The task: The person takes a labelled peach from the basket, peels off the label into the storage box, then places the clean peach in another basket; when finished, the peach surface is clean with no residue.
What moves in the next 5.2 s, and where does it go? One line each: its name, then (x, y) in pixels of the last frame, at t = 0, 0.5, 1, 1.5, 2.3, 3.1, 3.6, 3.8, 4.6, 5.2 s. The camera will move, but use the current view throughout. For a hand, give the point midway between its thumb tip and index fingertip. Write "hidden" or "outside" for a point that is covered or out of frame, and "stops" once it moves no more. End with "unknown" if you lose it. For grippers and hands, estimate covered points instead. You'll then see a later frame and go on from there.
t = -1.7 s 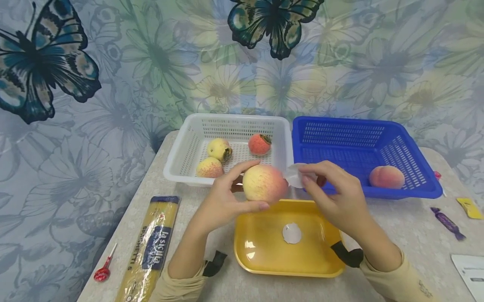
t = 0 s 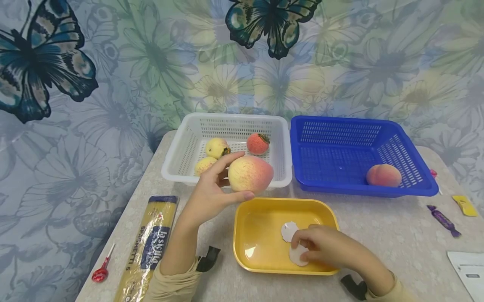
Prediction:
yellow-pink peach: (250, 174) (250, 174) (250, 175) (250, 176) (267, 187) (319, 185) (352, 163) (359, 158) stops
left hand: (244, 174) (243, 174) (244, 175) (244, 175) (263, 188) (317, 186) (351, 163) (357, 156) stops
right hand: (291, 254) (290, 257) (288, 256) (287, 257) (370, 190) (407, 178) stops

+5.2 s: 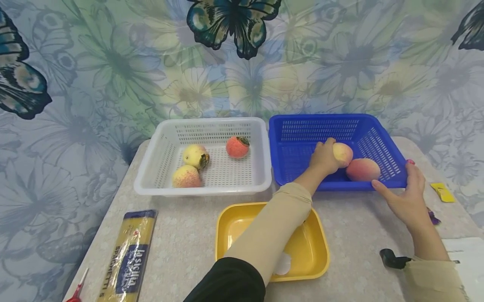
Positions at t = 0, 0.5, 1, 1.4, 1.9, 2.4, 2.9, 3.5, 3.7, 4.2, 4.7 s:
yellow-pink peach: (340, 155) (338, 158) (338, 159) (338, 156) (338, 156) hidden hidden (315, 152) stops
left hand: (335, 152) (332, 155) (330, 155) (330, 154) (327, 155) (338, 144) (353, 138) (204, 159) (172, 164) (155, 175) (153, 176)

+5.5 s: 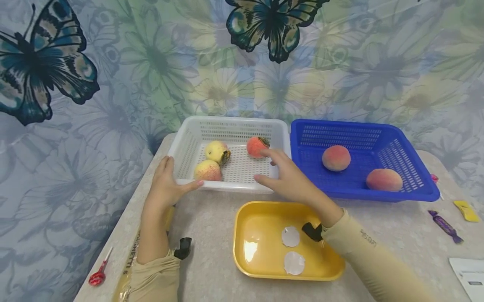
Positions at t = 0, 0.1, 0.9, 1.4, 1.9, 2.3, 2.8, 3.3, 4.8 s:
round sticker label: hidden hidden hidden (218, 165) (217, 168) (216, 169) (213, 169) (210, 174) (198, 176)
right hand: (251, 164) (242, 164) (207, 167) (204, 169) (202, 172) (203, 171) (199, 171) (204, 172) (197, 172)

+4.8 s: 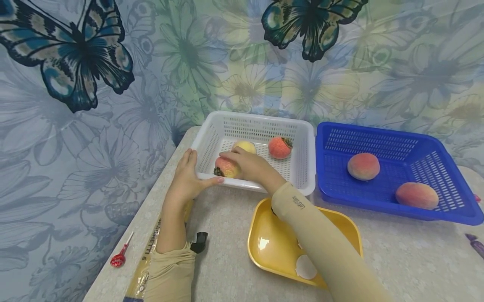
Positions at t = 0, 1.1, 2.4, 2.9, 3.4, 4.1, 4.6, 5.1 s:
yellow-pink peach: (228, 166) (244, 148) (283, 172) (286, 178) (286, 177) (290, 183) (278, 175) (272, 170)
round sticker label: (219, 172) (236, 148) (284, 169) (290, 174) (297, 175) (331, 175) (339, 231) (328, 248)
right hand: (219, 168) (236, 147) (281, 170) (285, 175) (295, 180) (332, 176) (333, 227) (318, 245)

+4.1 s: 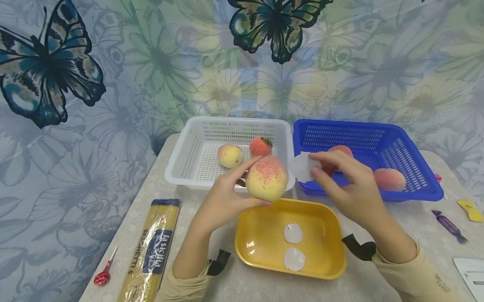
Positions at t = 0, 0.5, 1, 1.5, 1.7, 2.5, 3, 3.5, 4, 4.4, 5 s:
yellow-pink peach: (267, 179) (256, 172) (250, 168) (245, 166) (243, 165) (259, 170) (305, 184) (319, 156) (326, 153) (327, 156) (325, 159)
round sticker label: (303, 167) (318, 221) (311, 240) (307, 245) (307, 247) (310, 250) stops
left hand: (262, 180) (250, 174) (244, 171) (238, 168) (237, 167) (252, 172) (299, 183) (314, 156) (320, 151) (322, 155) (320, 155)
right hand: (305, 167) (313, 218) (302, 237) (301, 239) (301, 242) (330, 214) (394, 186) (406, 182) stops

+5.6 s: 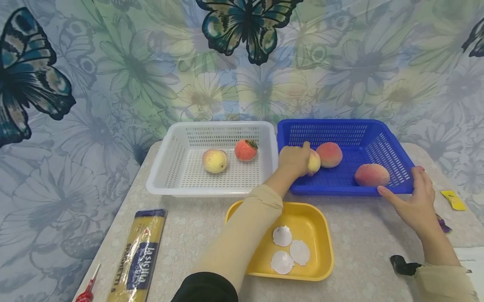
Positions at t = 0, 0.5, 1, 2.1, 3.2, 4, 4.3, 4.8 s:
yellow-pink peach: (309, 162) (313, 164) (313, 164) (326, 178) stops
left hand: (303, 159) (310, 165) (310, 164) (220, 155) (172, 170) (194, 156) (209, 152) (209, 157)

